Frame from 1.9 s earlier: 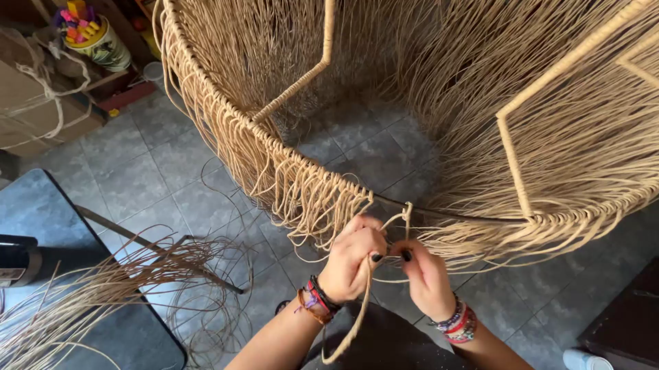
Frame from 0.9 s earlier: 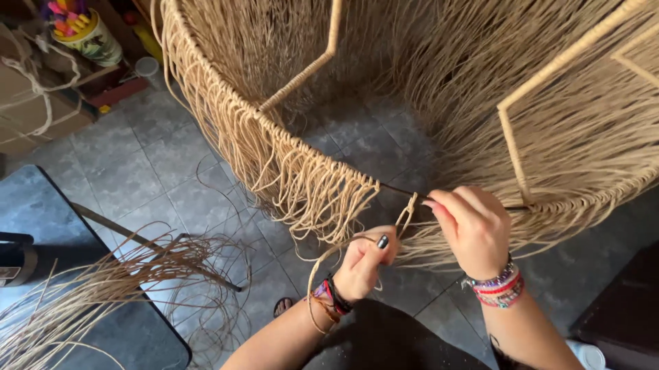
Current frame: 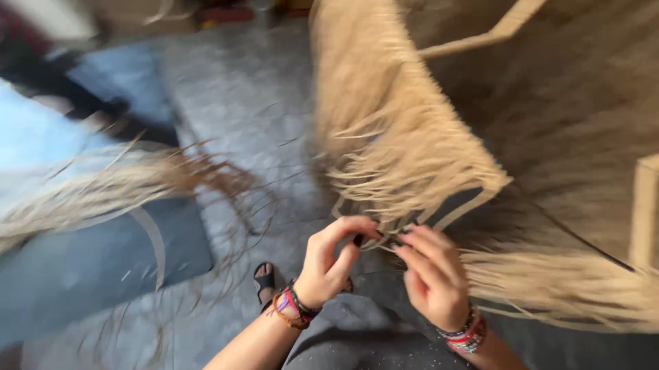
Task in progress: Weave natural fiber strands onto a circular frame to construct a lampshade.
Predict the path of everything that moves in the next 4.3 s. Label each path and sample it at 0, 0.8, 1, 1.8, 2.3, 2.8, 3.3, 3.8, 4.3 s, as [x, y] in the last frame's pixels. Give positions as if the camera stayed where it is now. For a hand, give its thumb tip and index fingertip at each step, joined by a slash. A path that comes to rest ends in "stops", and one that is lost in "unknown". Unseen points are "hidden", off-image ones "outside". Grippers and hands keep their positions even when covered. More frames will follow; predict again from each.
tan fiber strand: hidden hidden hidden [14, 206] [136, 179] [152, 200] [177, 221] [226, 236] [316, 285]
left hand: [349, 246]/[374, 231] [39, 217]/[46, 202] [40, 213]/[44, 198] [46, 176]/[91, 168] [138, 196]/[134, 207] [120, 226]/[158, 182] [128, 184]/[128, 208] [177, 163]/[173, 192] [304, 237]/[296, 262]
right hand: [417, 260]/[398, 247] [105, 220]/[91, 203] [121, 206]/[105, 189] [35, 219]/[13, 220] [153, 202]/[154, 190] [176, 211]/[173, 204] [212, 251]/[217, 237] [264, 281]/[260, 279] [336, 319]/[324, 319]

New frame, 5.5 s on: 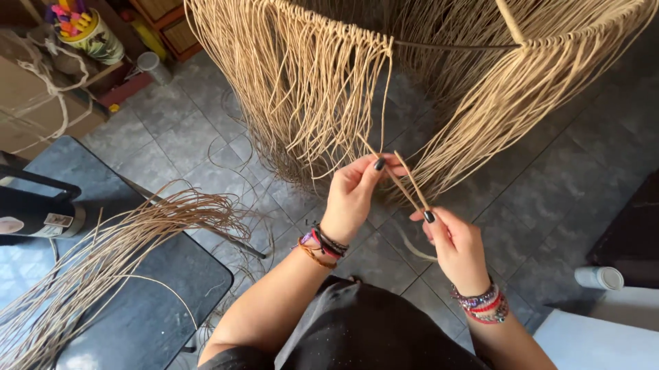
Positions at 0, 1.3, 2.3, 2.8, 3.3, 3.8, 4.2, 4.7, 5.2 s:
tan fiber strand: [414, 195] [441, 224] [441, 208] [436, 203] [432, 195] [413, 190] [402, 173] [402, 151] [435, 22]
left hand: [382, 161]/[400, 156] [438, 227]/[435, 210] [412, 218]/[411, 185] [430, 212]/[423, 192] [430, 217]/[431, 171] [405, 208]/[404, 144] [371, 172]/[378, 167] [360, 153]/[379, 142] [420, 112]/[427, 71]
right hand: [431, 214]/[415, 217] [456, 226]/[446, 224] [468, 215]/[461, 216] [449, 205]/[445, 208] [436, 200]/[433, 203] [441, 195]/[430, 197] [437, 184]/[419, 178] [442, 163]/[433, 157] [466, 41]/[457, 21]

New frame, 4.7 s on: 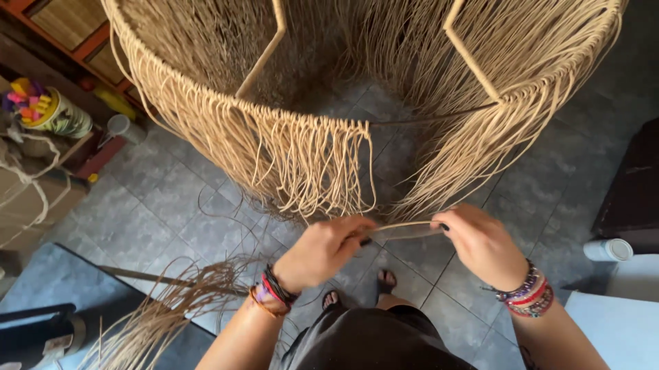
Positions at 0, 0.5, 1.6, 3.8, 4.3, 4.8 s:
tan fiber strand: [402, 225] [411, 92] [437, 138] [418, 153] [415, 160] [416, 141]
left hand: [361, 242]/[377, 225] [411, 180]/[411, 141] [429, 130]/[417, 109] [389, 156]/[403, 143] [371, 165]/[381, 153] [428, 123]/[421, 114]
right hand: [444, 224]/[434, 220] [444, 108]/[432, 92] [445, 152]/[438, 155] [419, 177]/[410, 165] [424, 170]/[406, 166] [443, 150]/[430, 141]

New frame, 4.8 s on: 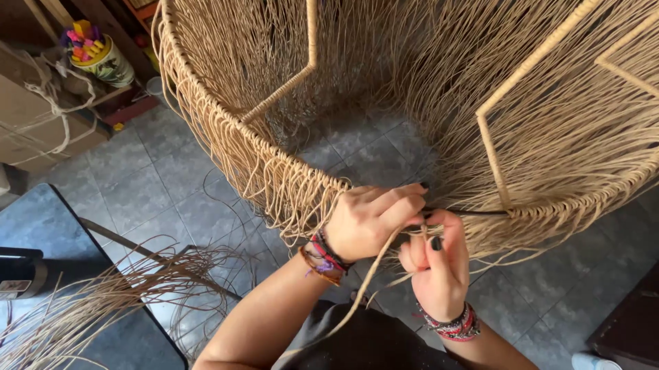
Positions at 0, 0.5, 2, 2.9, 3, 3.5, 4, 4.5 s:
tan fiber strand: [402, 230] [411, 231] [339, 241] [357, 197] [356, 217] stops
left hand: [420, 216]/[417, 202] [404, 171]/[408, 209] [350, 231]/[362, 264] [357, 234]/[367, 208] [347, 258]/[350, 222] outside/[131, 362] outside outside/[78, 355]
right hand: [430, 246]/[422, 229] [410, 241]/[413, 271] [393, 221]/[386, 212] [369, 194]/[367, 181] [364, 204]/[361, 182] outside/[171, 368] outside outside

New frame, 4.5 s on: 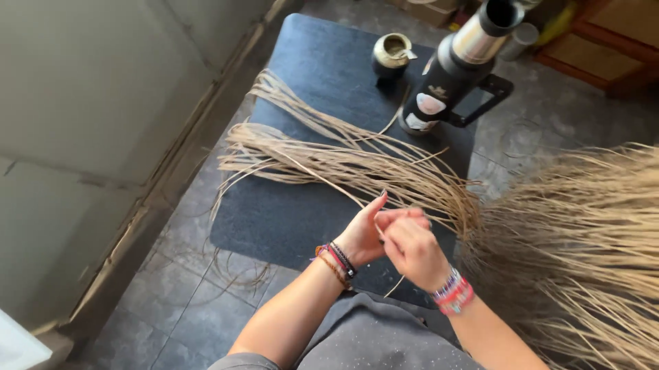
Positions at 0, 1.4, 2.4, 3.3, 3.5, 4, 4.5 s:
tan fiber strand: [345, 193] [542, 322] outside outside outside outside outside
left hand: [381, 200]/[408, 214] [560, 279]/[547, 298] outside outside outside outside outside
right hand: [380, 235]/[385, 240] [543, 369]/outside outside outside outside outside outside

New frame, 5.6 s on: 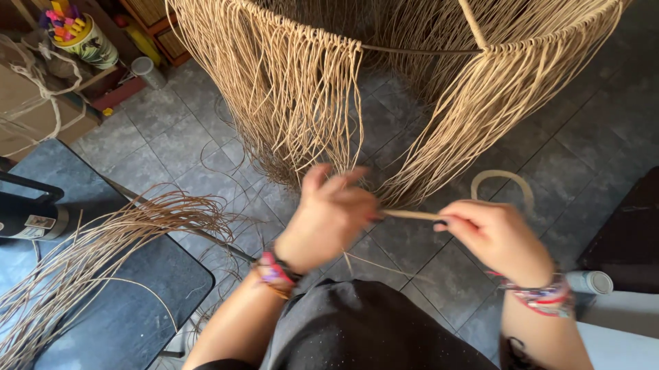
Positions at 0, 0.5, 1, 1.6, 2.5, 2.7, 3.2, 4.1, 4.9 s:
tan fiber strand: [410, 215] [412, 212] [414, 213] [407, 193] [410, 101] [421, 14] [408, 77] [414, 72] [408, 87]
left hand: [371, 219]/[370, 219] [365, 217]/[366, 219] [376, 218]/[371, 217] [380, 200]/[387, 190] [365, 112]/[367, 87] [388, 109]/[396, 97] [389, 104]/[387, 109] [392, 48]/[399, 40] [356, 38]/[368, 34]
right hand: [446, 224]/[437, 227] [454, 220]/[447, 223] [451, 220]/[446, 222] [435, 200]/[426, 201] [457, 95]/[440, 97] [445, 26]/[437, 16] [417, 93]/[424, 65] [421, 93]/[416, 95] [413, 110]/[406, 111]

